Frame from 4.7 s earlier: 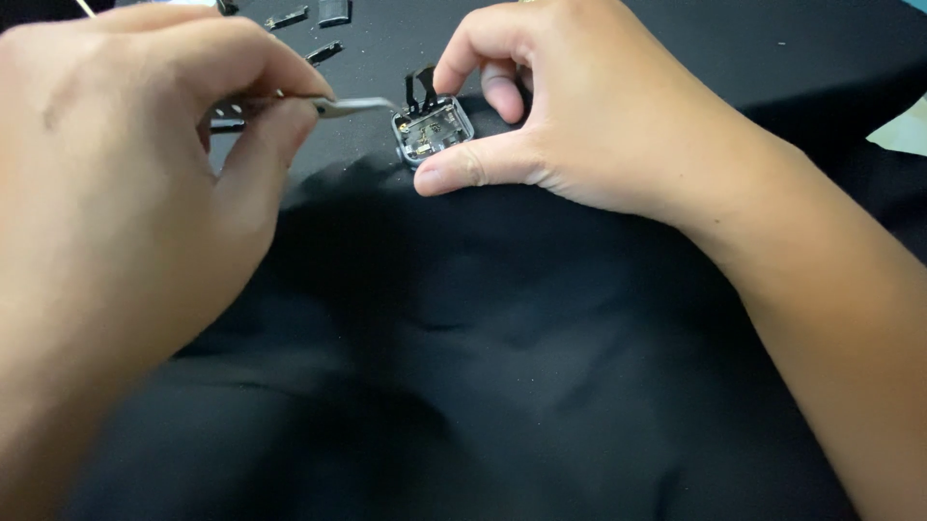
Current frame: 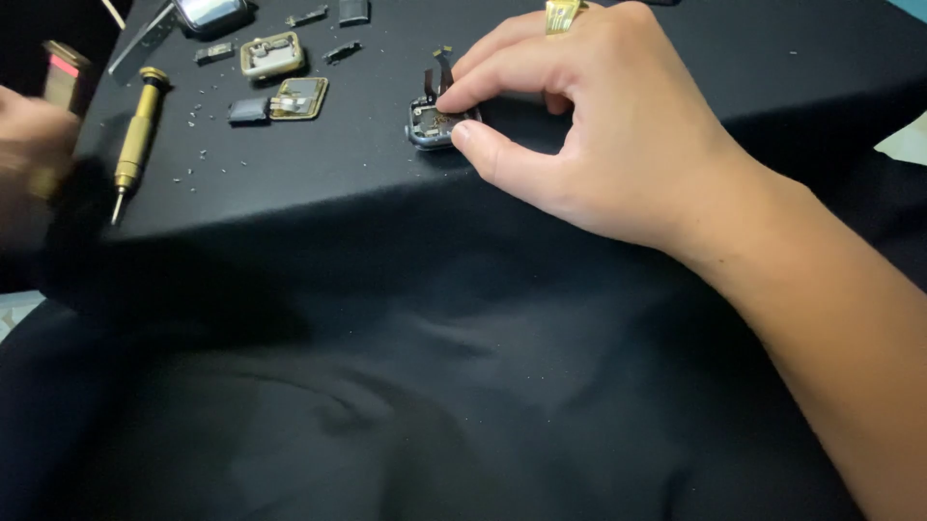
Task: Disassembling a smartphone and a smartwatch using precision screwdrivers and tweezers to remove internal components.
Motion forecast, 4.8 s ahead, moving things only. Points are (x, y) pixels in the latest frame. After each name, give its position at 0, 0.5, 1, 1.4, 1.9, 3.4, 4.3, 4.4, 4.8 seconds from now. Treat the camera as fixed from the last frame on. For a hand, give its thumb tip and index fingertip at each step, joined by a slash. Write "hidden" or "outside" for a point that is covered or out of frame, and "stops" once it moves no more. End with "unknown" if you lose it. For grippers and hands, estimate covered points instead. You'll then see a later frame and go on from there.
brass precision screwdriver with red band: (56, 101) (78, 101) (100, 95) (45, 124) (79, 118) (205, 78) (204, 75) stops
left hand: (89, 126)/(62, 130) (45, 65)/(114, 98) (99, 80)/(149, 99) (39, 126)/(82, 123) (58, 100)/(111, 117) (242, 70)/outside (237, 71)/outside (234, 66)/outside (231, 62)/outside

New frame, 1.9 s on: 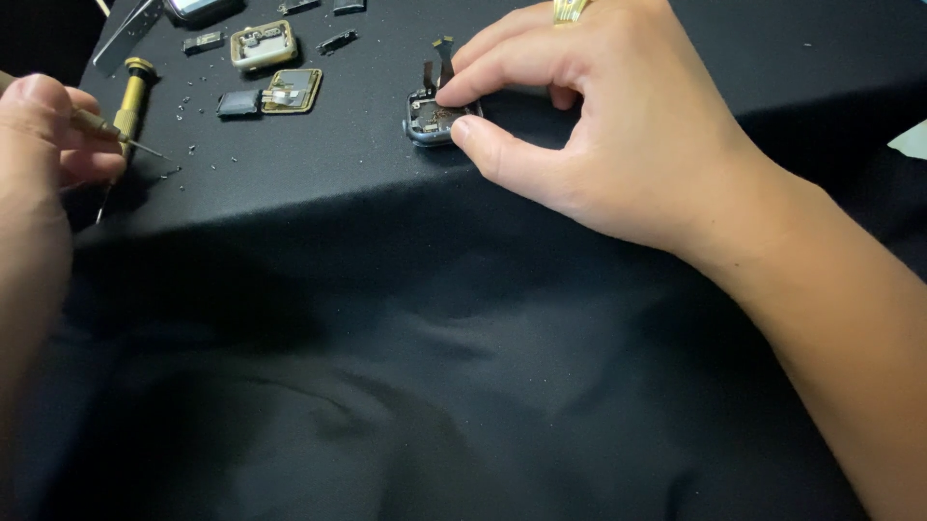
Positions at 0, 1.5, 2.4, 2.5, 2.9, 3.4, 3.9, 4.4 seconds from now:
brass precision screwdriver with red band: (61, 110) (189, 68) (188, 64) (185, 63) (183, 62) (237, 20) outside outside
left hand: (37, 92)/(94, 110) (229, 59)/outside (223, 60)/outside (220, 55)/outside (217, 51)/outside outside/(173, 12) outside outside

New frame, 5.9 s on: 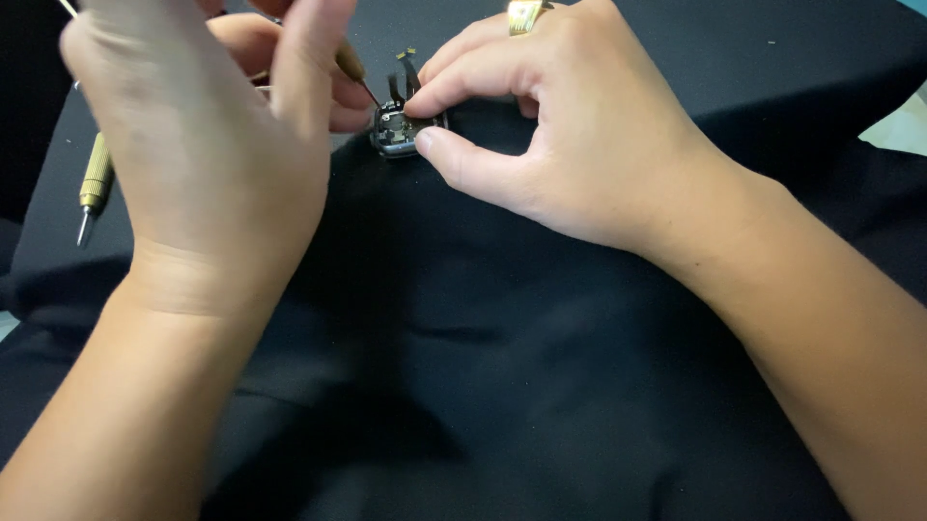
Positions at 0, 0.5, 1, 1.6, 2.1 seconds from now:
brass precision screwdriver with red band: (322, 26) (339, 4) outside outside outside
left hand: outside/(287, 11) (334, 22)/(344, 50) (427, 114)/(396, 126) (372, 108)/(376, 127) (404, 118)/(394, 126)
right hand: (422, 137)/(404, 116) (426, 141)/(404, 124) (439, 143)/(419, 129) (428, 142)/(407, 112) (430, 157)/(423, 130)

